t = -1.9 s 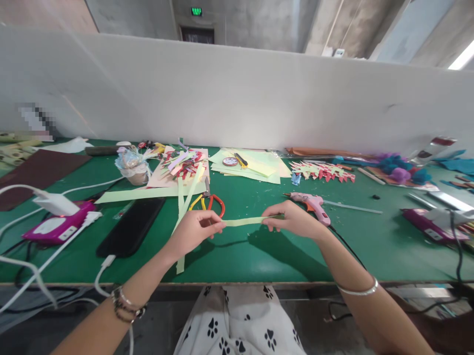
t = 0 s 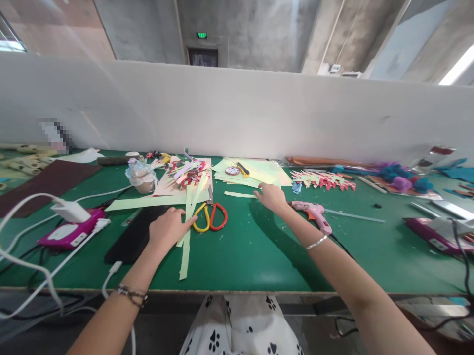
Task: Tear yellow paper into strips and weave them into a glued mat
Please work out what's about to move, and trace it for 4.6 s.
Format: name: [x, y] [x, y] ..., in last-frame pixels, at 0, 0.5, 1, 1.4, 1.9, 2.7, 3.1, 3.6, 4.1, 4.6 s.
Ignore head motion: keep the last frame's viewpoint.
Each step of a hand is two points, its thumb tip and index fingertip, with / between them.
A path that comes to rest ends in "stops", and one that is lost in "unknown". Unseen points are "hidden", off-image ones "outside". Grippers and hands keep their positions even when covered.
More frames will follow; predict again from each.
pale yellow-green paper strip: [193, 204] [190, 204] [189, 197] [209, 205] [239, 217] [239, 208] [240, 227] [240, 225] [241, 228] [244, 225]
left hand: [195, 218]/[184, 219] [190, 209]/[186, 217] [184, 202]/[183, 206] [226, 217]/[230, 222] [232, 222]/[233, 229] [224, 213]/[223, 224] [239, 229]/[235, 236] [232, 224]/[225, 233] [241, 227]/[235, 221] [236, 223]/[236, 232]
right hand: [257, 193]/[259, 192] [246, 204]/[243, 207] [235, 212]/[232, 200] [225, 217]/[219, 200] [236, 221]/[235, 214] [258, 203]/[257, 201] [244, 231]/[237, 218] [250, 232]/[255, 237] [240, 232]/[251, 242] [248, 234]/[248, 236]

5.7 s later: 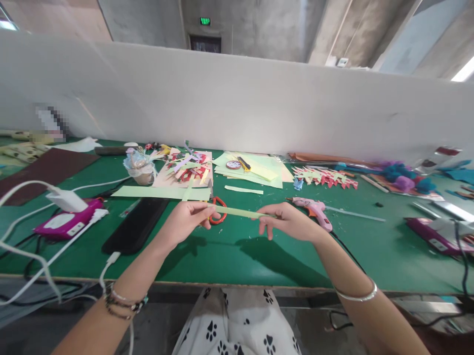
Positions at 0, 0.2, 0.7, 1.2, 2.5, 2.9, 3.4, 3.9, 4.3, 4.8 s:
pale yellow-green paper strip: [238, 212] [240, 210] [242, 207] [242, 207] [239, 190] stops
pale yellow-green paper strip: [185, 196] [185, 196] [185, 196] [185, 196] [185, 196] [181, 218] [211, 237] [219, 237] [230, 215] [241, 216]
left hand: [217, 208]/[219, 217] [215, 208]/[218, 217] [214, 208]/[215, 220] [212, 210]/[210, 228] [184, 218]/[173, 212] [184, 215]/[180, 221] [224, 215]/[225, 218] [232, 218]/[230, 224] [236, 217]/[231, 210] [240, 225]/[236, 236]
right hand: [259, 220]/[255, 226] [260, 215]/[258, 220] [270, 207]/[266, 210] [270, 206]/[271, 217] [255, 188]/[257, 190] [251, 195]/[249, 189] [222, 221]/[213, 205] [230, 217]/[223, 204] [242, 209]/[233, 211] [248, 206]/[244, 212]

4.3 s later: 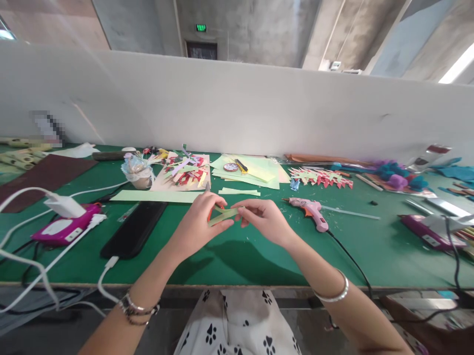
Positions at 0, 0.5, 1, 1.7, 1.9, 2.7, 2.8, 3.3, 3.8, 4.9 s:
pale yellow-green paper strip: [224, 216] [236, 217] [236, 216] [235, 227] [234, 226] [233, 225] [232, 226] [233, 225] [235, 218] [237, 214]
left hand: [233, 219]/[228, 212] [237, 226]/[233, 238] [226, 224]/[225, 234] [231, 226]/[232, 234] [226, 226]/[228, 234] [231, 225]/[228, 232] [228, 225]/[229, 232] [224, 224]/[222, 232] [210, 221]/[210, 227] [202, 215]/[203, 217]
right hand: [238, 210]/[230, 212] [244, 207]/[240, 213] [247, 207]/[245, 215] [241, 224]/[241, 231] [243, 223]/[243, 228] [239, 227]/[238, 234] [239, 226]/[238, 234] [243, 231]/[243, 236] [256, 216]/[258, 222] [272, 202]/[271, 206]

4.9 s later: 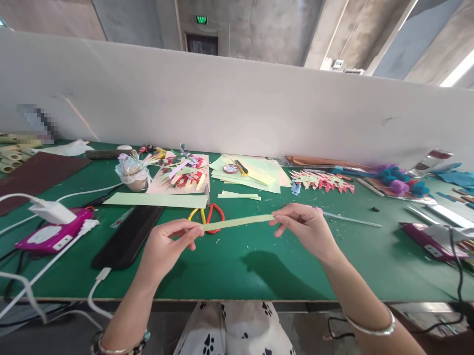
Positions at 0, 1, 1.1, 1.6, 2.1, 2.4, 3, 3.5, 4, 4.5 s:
pale yellow-green paper strip: [238, 222] [236, 190] stops
yellow paper sheet: [259, 175] [259, 175] [259, 175] [259, 175] [259, 175] [259, 175] [257, 170] [262, 163] [264, 140] [280, 147]
yellow and black utility knife: [241, 168] [241, 168] [241, 168] [241, 168] [241, 168] [241, 168] [241, 168] [249, 168] stops
left hand: [201, 228]/[203, 228] [206, 251]/[211, 255] [206, 251]/[211, 256] [206, 250]/[210, 255] [207, 250]/[211, 255] [207, 251]/[211, 255] [206, 248]/[210, 254] [207, 249]/[211, 253] [207, 250]/[211, 255] [196, 243]/[194, 227]
right hand: [277, 215]/[275, 219] [261, 181]/[262, 179] [261, 182]/[262, 179] [264, 180]/[265, 177] [262, 180]/[264, 178] [257, 183]/[263, 172] [267, 169]/[271, 168] [278, 151]/[278, 154] [293, 125]/[288, 128] [313, 127]/[303, 129]

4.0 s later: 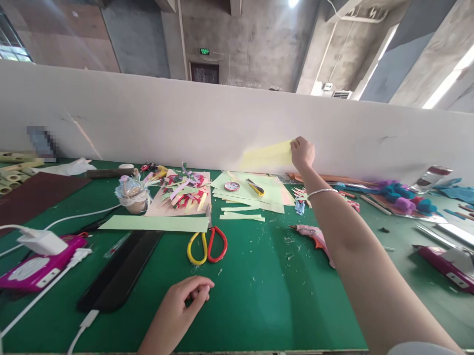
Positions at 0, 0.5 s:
yellow paper sheet: [267, 158] [285, 167]
left hand: [211, 285]/[214, 290] [199, 278]/[197, 257]
right hand: [296, 146]/[291, 149] [320, 153]/[309, 153]

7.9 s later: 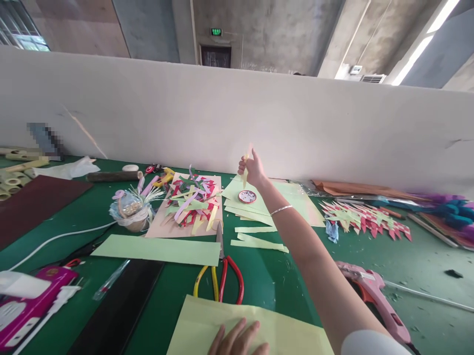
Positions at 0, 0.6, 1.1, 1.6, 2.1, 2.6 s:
yellow paper sheet: hidden hidden [245, 342] [240, 347] [247, 351] outside
small yellow paper scraps: [245, 170] [179, 207] stops
right hand: [252, 148]/[242, 161] [200, 164]/[193, 172] [194, 195]/[185, 194] [189, 195]/[191, 190] [195, 187]/[198, 182] outside

